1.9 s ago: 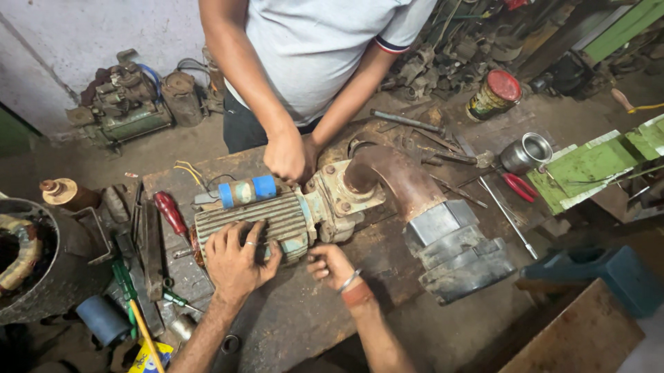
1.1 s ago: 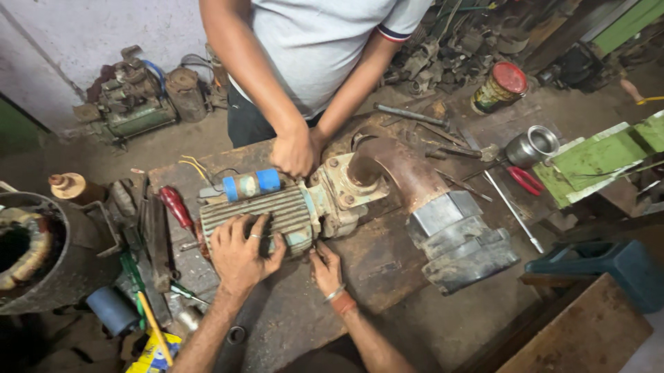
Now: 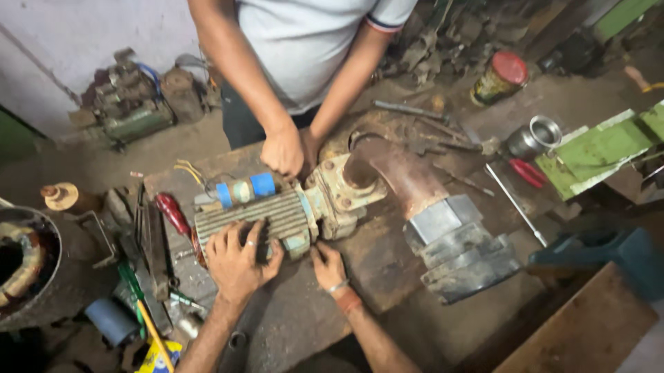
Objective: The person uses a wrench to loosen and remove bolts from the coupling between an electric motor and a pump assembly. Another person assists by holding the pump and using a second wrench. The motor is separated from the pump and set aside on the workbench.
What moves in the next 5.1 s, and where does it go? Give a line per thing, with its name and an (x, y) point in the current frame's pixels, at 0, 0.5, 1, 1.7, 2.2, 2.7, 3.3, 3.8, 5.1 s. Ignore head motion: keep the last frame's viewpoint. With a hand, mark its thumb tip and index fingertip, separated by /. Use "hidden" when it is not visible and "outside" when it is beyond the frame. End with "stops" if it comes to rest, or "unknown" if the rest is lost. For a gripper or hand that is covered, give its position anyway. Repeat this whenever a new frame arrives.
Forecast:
left hand: (274, 241)/(261, 220) (273, 239)/(260, 218) (274, 240)/(262, 218) (275, 240)/(262, 219) (275, 248)/(264, 226) (270, 246)/(265, 229) (271, 243)/(256, 220) (268, 247)/(269, 234) (275, 240)/(262, 220)
right hand: (314, 249)/(316, 245) (317, 249)/(313, 241) (323, 248)/(323, 256) (325, 260)/(322, 255) (314, 257)/(315, 239) (314, 261)/(312, 245) (321, 257)/(319, 239) (311, 251)/(310, 250) (317, 247)/(319, 237)

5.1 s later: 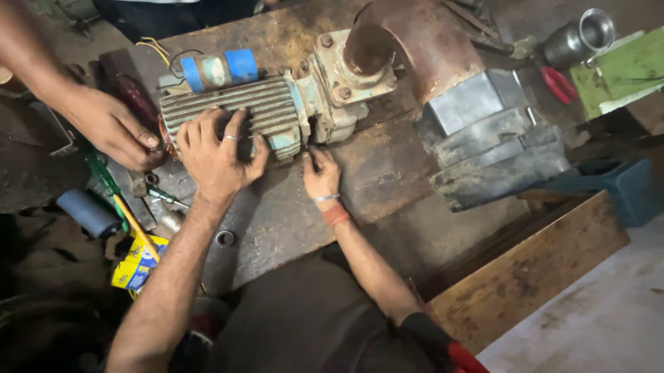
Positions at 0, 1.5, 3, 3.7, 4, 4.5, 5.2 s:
left hand: (257, 137)/(241, 109) (255, 130)/(237, 104) (266, 145)/(232, 117) (266, 145)/(234, 117) (267, 145)/(234, 119) (269, 142)/(237, 115) (271, 142)/(240, 115)
right hand: (306, 155)/(308, 145) (309, 153)/(311, 161) (311, 151)/(310, 158) (300, 170)/(301, 161) (298, 165)/(298, 159) (306, 174)/(308, 155) (302, 168)/(303, 151)

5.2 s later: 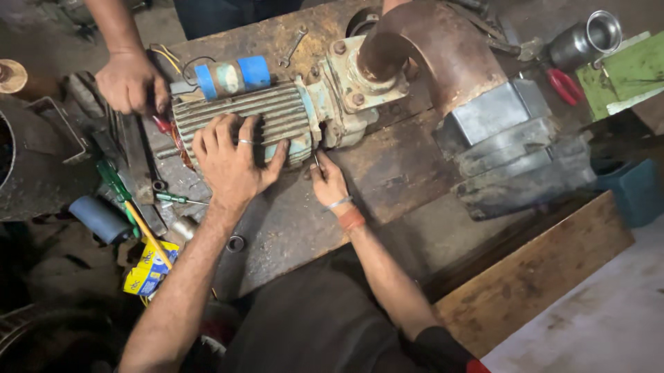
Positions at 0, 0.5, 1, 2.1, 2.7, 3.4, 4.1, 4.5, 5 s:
right hand: (311, 166)/(311, 149) (311, 156)/(308, 155) (319, 158)/(313, 153) (311, 172)/(316, 161) (316, 175)/(316, 155) (308, 164)/(308, 159) (310, 165)/(308, 162) (309, 165)/(310, 166) (313, 166)/(312, 161)

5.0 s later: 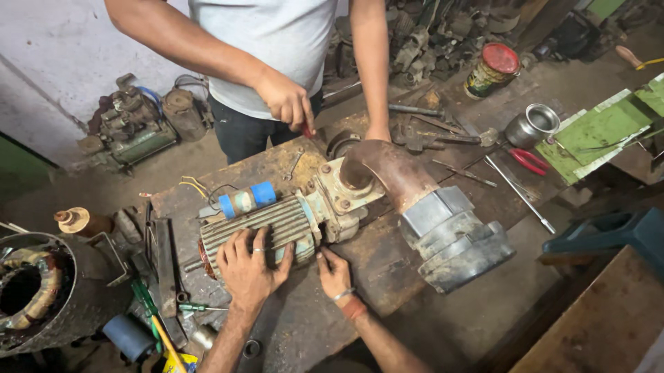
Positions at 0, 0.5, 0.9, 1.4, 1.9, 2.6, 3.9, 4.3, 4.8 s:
small steel wrench: (324, 259) (319, 248) (321, 252) (316, 250) (318, 272) hidden (326, 255) (317, 255) (315, 251)
left hand: (288, 244)/(263, 224) (290, 243)/(263, 224) (288, 241)/(263, 222) (294, 245)/(271, 223) (319, 254)/(293, 184) (297, 235)/(284, 187) (292, 210)/(292, 191) (291, 202)/(282, 187) (299, 200)/(291, 196)
right hand: (319, 253)/(319, 248) (318, 260)/(321, 256) (318, 252)/(316, 246) (317, 254)/(313, 246) (309, 275)/(320, 264) (333, 295)/(333, 272) (323, 256)/(323, 247) (314, 255)/(315, 243) (312, 249)/(312, 250)

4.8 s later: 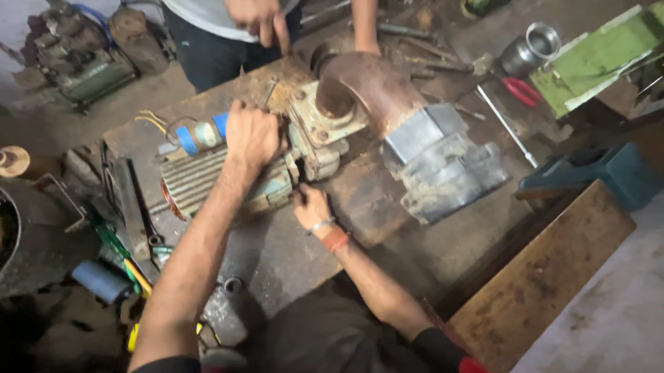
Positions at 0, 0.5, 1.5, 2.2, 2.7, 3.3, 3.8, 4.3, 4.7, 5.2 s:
small steel wrench: (301, 194) (306, 205) (301, 200) (308, 199) (307, 199) (304, 206) (308, 206) (310, 205) (303, 205) (298, 204)
right hand: (297, 192)/(298, 193) (301, 200)/(301, 195) (302, 203)/(303, 202) (305, 203)/(307, 197) (304, 202)/(305, 193) (304, 195)/(300, 200) (303, 219)/(314, 209) (305, 210)/(308, 200) (297, 201)/(298, 195) (294, 199)/(293, 194)

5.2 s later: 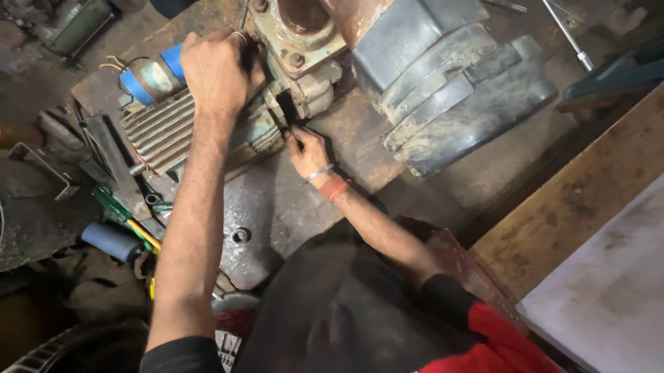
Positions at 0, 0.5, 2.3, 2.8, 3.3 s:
small steel wrench: (296, 140) (288, 142) (290, 153) (289, 149) (294, 148)
left hand: (253, 59)/(244, 54) (246, 45)/(240, 38) unknown
right hand: (290, 135)/(289, 128) (286, 142)/(286, 134) (281, 146)/(285, 136) (283, 143)/(283, 133) (293, 147)/(290, 136)

